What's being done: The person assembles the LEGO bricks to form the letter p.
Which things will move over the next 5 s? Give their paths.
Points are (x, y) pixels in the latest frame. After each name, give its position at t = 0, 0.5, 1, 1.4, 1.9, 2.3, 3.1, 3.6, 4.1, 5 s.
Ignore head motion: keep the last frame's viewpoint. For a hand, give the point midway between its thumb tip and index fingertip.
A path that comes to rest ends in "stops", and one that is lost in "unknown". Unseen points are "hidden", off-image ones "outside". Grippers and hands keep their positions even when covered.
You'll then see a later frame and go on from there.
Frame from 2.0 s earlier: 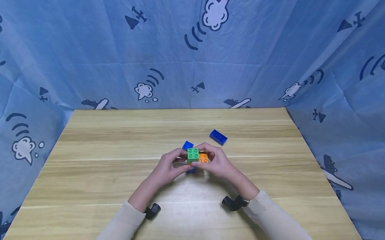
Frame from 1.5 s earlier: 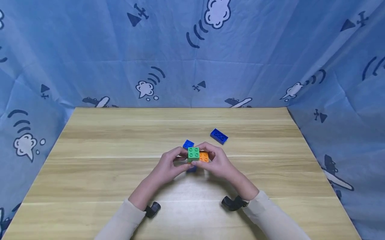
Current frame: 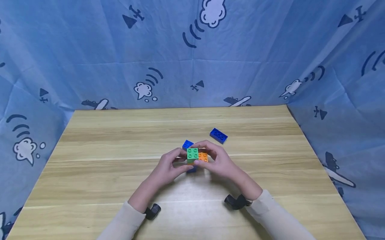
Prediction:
small square blue brick: (187, 145) (187, 145) (187, 145) (187, 145) (187, 145) (187, 145) (188, 145) (189, 145) (195, 144) (208, 141)
right hand: (200, 154) (208, 141) (203, 143) (199, 145) (196, 147) (196, 148) (194, 147) (195, 148) (201, 146) (212, 142)

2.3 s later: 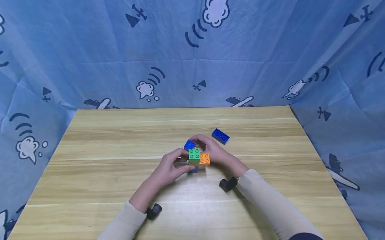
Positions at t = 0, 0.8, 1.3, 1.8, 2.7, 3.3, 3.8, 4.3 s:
small square blue brick: (189, 145) (189, 145) (191, 145) (197, 144) (210, 142) (210, 148) (210, 152) (210, 153)
right hand: (198, 148) (196, 147) (197, 148) (202, 146) (214, 142) (214, 149) (214, 152) (214, 154)

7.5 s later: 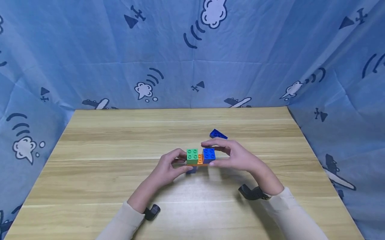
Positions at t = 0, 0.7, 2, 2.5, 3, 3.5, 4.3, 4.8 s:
right hand: (212, 154) (227, 136) (221, 135) (222, 130) (224, 126) (224, 130) (222, 135) (221, 137)

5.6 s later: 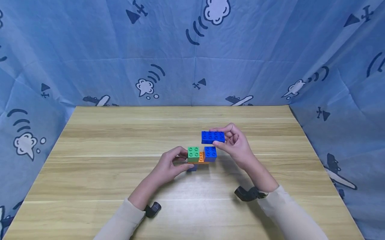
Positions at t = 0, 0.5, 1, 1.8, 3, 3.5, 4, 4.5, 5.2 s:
long blue brick: (213, 137) (209, 142) (205, 145) (201, 148) stops
right hand: (223, 138) (219, 142) (215, 146) (211, 149) stops

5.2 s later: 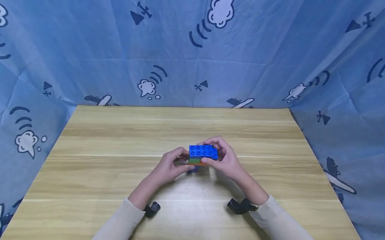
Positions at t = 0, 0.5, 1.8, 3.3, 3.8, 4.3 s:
small square blue brick: (215, 154) (213, 158) (214, 156) (204, 146) (202, 147) (202, 150)
long blue brick: (201, 151) (201, 151) (201, 150) (195, 137) (193, 139) (194, 141)
left hand: (199, 163) (199, 163) (197, 158) (194, 149) stops
right hand: (210, 151) (219, 154) (220, 156) (211, 145) (209, 148) (210, 151)

